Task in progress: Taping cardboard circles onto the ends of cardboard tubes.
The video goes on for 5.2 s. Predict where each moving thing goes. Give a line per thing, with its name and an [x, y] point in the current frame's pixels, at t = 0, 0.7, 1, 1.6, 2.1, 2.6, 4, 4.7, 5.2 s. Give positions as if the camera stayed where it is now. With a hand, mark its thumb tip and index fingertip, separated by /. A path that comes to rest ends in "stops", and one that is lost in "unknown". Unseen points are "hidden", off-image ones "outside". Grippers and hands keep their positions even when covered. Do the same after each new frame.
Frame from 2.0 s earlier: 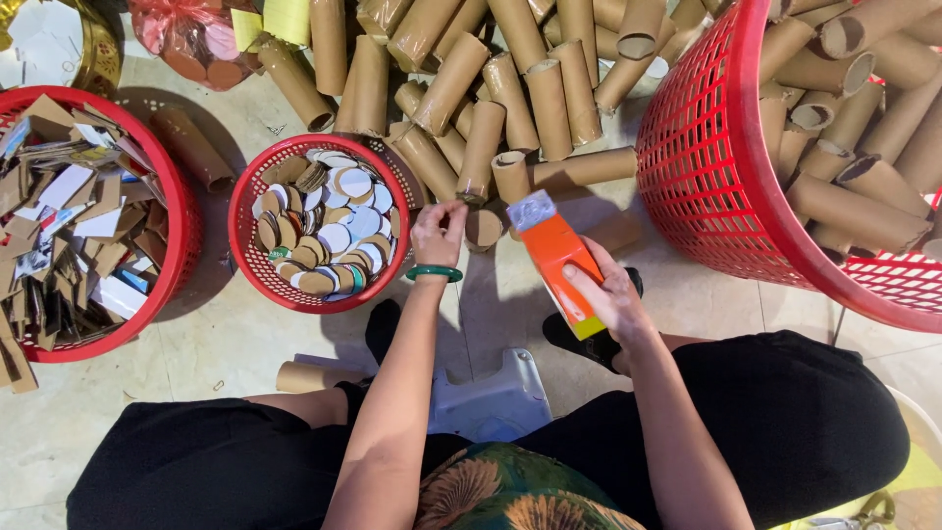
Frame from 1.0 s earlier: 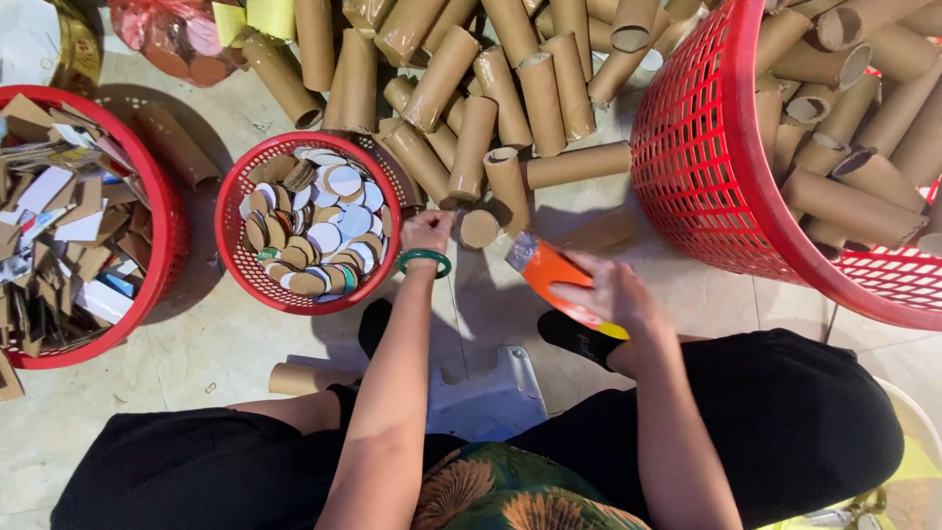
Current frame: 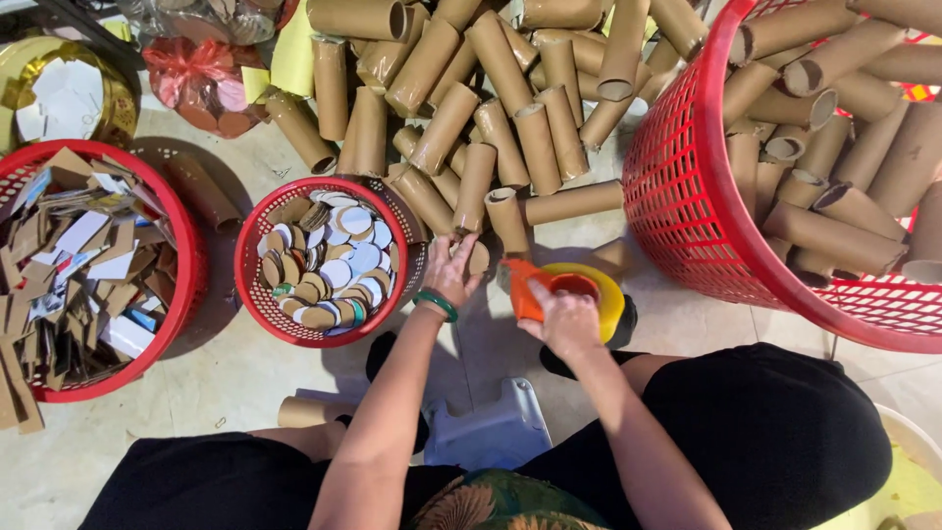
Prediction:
orange tape dispenser: [556, 294] [527, 289] [527, 292] [522, 292] [521, 294] [544, 276] [566, 257] [556, 261] [546, 265]
cardboard tube with brown cap: [474, 259] [464, 257] [464, 257] [464, 257] [474, 249] [477, 292] [465, 114] stops
brown cardboard tube: [508, 221] [508, 221] [508, 221] [508, 221] [508, 221] [508, 221] [511, 243] [485, 262] [485, 262]
left hand: [478, 274]/[473, 228] [464, 240]/[477, 245] [466, 235]/[471, 242] [447, 239]/[443, 247] [489, 241]/[477, 230] [461, 245]/[454, 245] [509, 257]/[503, 245] [406, 240]/[392, 228] [397, 252]/[368, 234]
right hand: [517, 321]/[532, 272] [542, 311]/[537, 266] [542, 314]/[535, 270] [513, 304]/[533, 266] [522, 311]/[518, 285] [534, 295]/[556, 259] [561, 269]/[583, 238] [552, 272]/[570, 239] [543, 277]/[562, 244]

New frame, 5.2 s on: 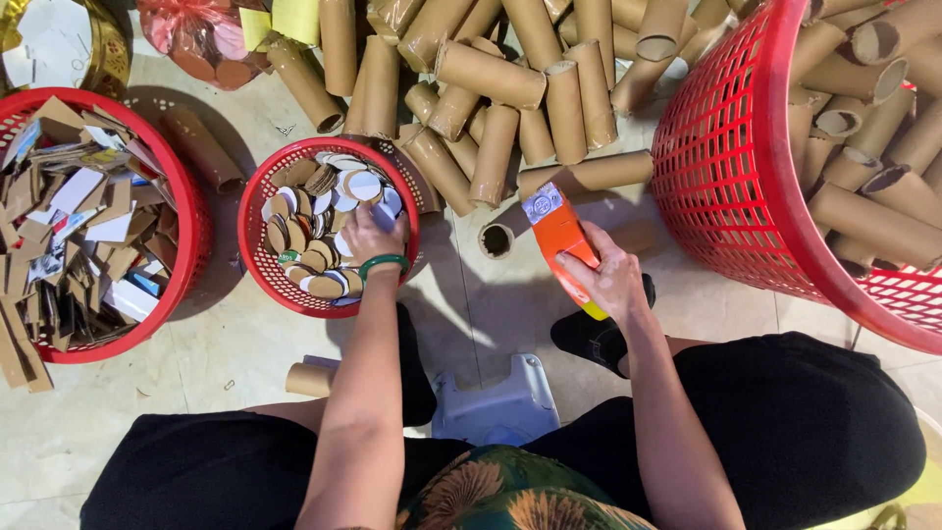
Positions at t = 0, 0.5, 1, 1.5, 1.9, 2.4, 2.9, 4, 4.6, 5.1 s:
orange tape dispenser: [564, 244] [568, 247] [564, 250] [570, 258] [544, 278] [572, 283] [541, 275] [561, 254] stops
brown cardboard circle: hidden hidden hidden hidden hidden hidden hidden hidden [383, 237] [380, 217]
left hand: [405, 225]/[375, 205] [510, 259]/[487, 216] [506, 254]/[489, 213] [483, 214]/[461, 193] [483, 222]/[488, 224] [446, 212]/[444, 214] [495, 228]/[483, 210] [376, 251]/[366, 240] [388, 262]/[372, 254] [394, 239]/[374, 232]
right hand: [560, 258]/[581, 222] [562, 258]/[588, 222] [560, 263]/[581, 227] [576, 275]/[582, 234] [557, 302]/[555, 253] [565, 299]/[580, 259] [533, 284]/[550, 252] [557, 268]/[572, 226] stops

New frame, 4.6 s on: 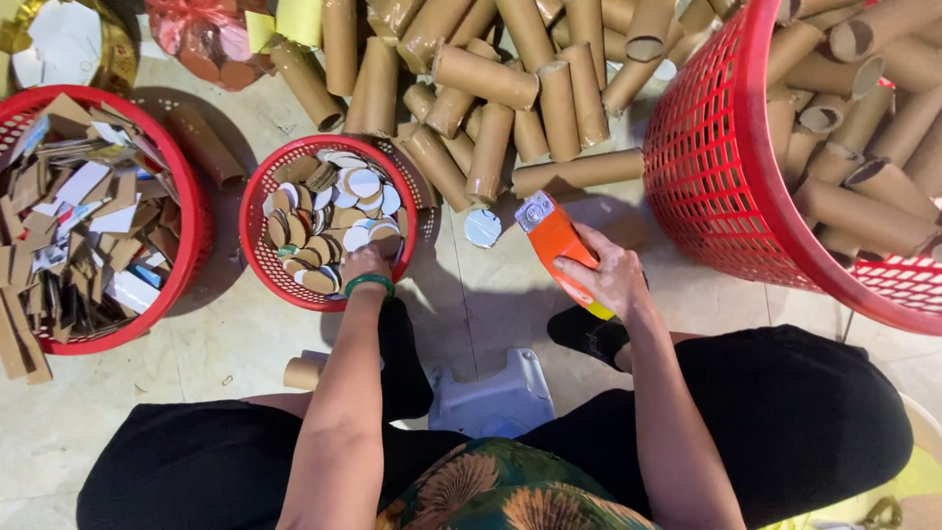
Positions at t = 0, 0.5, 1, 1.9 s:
brown cardboard circle: [384, 237] [381, 217] [376, 208] [376, 223]
left hand: [389, 262]/[373, 254] [395, 239]/[375, 232] [390, 214]/[361, 209] [495, 248]/[476, 201]

